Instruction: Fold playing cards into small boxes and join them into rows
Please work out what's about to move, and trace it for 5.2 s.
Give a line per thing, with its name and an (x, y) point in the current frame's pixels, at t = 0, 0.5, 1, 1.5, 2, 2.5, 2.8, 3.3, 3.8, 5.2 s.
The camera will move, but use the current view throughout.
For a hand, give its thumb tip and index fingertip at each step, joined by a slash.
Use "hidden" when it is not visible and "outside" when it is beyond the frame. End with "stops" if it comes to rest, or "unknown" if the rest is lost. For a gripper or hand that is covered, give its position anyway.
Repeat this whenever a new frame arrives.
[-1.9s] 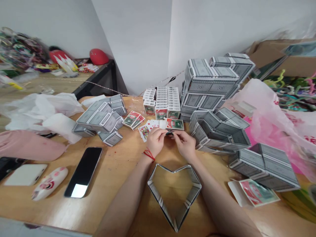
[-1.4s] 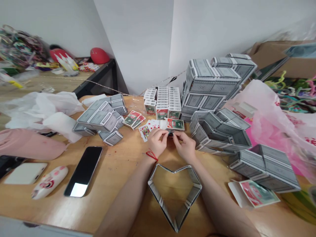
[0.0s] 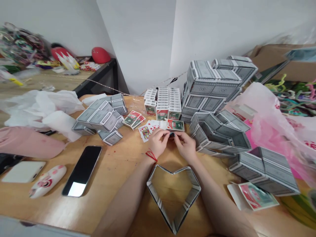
folded playing cards with grey patterned backs: (171, 134) (170, 134) (170, 134) (170, 134) (170, 134) (169, 135) (170, 135) (172, 136) (174, 135) (168, 141)
left hand: (169, 135)/(170, 134) (161, 136)/(169, 133) (167, 135)/(170, 134) (168, 136)/(170, 135) (166, 135)/(169, 133) (161, 135)/(168, 132) (167, 136)/(170, 135) (169, 135)/(169, 135) (170, 135)/(169, 136) (164, 132)/(164, 135)
right hand: (176, 137)/(173, 135) (175, 137)/(172, 135) (175, 137)/(171, 135) (174, 138)/(172, 137) (175, 140)/(172, 135) (176, 140)/(172, 134) (175, 138)/(172, 135) (176, 140)/(173, 134) (177, 138)/(177, 130) (173, 141)/(166, 138)

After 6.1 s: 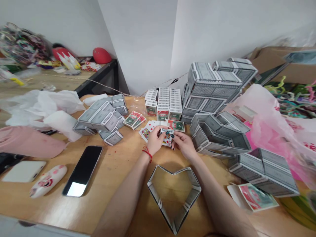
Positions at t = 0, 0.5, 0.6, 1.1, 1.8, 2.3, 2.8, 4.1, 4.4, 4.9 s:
folded playing cards with grey patterned backs: (167, 137) (166, 140) (166, 140) (171, 139) (170, 138) (173, 134) (172, 133) (172, 134) (172, 134) (171, 137)
left hand: (165, 133)/(167, 130) (166, 133)/(166, 131) (165, 132)/(166, 133) (167, 135)/(169, 130) (166, 132)/(168, 129) (170, 135)/(172, 132) (169, 138)/(172, 137) (167, 137)/(170, 134) (166, 137)/(169, 133) (167, 136)/(168, 130)
right hand: (173, 136)/(169, 133) (172, 137)/(169, 136) (171, 138)/(169, 137) (176, 135)/(175, 132) (176, 136)/(173, 134) (178, 136)/(175, 135) (180, 137)/(174, 136) (180, 136)/(176, 135) (179, 136)/(176, 134) (175, 136)/(174, 131)

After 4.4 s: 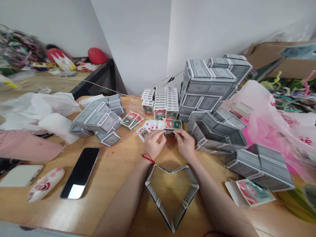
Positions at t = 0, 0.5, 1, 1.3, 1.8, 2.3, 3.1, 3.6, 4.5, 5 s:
right hand: (176, 134)/(173, 133) (173, 135)/(171, 130) (173, 133)/(170, 133) (172, 133)/(170, 131) (169, 138)/(168, 130) (173, 136)/(169, 132) (175, 136)/(170, 134) (175, 136)/(170, 134) (173, 133)/(174, 131) (173, 136)/(170, 133)

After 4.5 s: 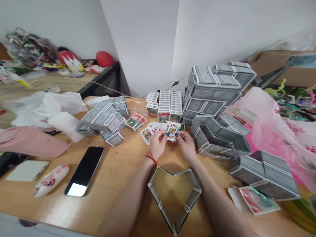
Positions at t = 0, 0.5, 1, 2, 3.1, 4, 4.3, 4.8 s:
folded playing cards with grey patterned backs: (172, 131) (171, 135) stops
right hand: (176, 136)/(178, 134) (177, 138)/(173, 135) (176, 139)/(172, 136) (181, 133)/(180, 134) (176, 135)/(175, 135) (175, 136)/(176, 136) stops

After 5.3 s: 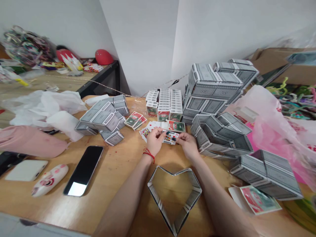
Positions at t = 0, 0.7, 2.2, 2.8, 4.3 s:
folded playing cards with grey patterned backs: (171, 137) (173, 136) (168, 138) (169, 140) (168, 142)
left hand: (166, 133)/(164, 133) (170, 136)/(169, 140) (163, 135)/(165, 132) (165, 135)/(168, 133) (164, 134)/(168, 138)
right hand: (174, 138)/(178, 139) (177, 135)/(177, 133) (174, 137)/(171, 132) (175, 138)/(172, 135) (175, 140)/(174, 140)

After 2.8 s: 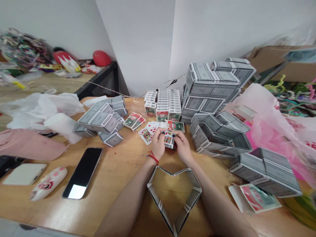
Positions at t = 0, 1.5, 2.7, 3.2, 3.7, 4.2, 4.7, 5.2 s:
folded playing cards with grey patterned backs: (168, 140) (167, 143) (168, 138) (167, 140) (173, 135) stops
left hand: (164, 135)/(167, 133) (163, 135)/(167, 138) (168, 135)/(168, 138) (165, 131)/(168, 136) (170, 137)/(172, 135) stops

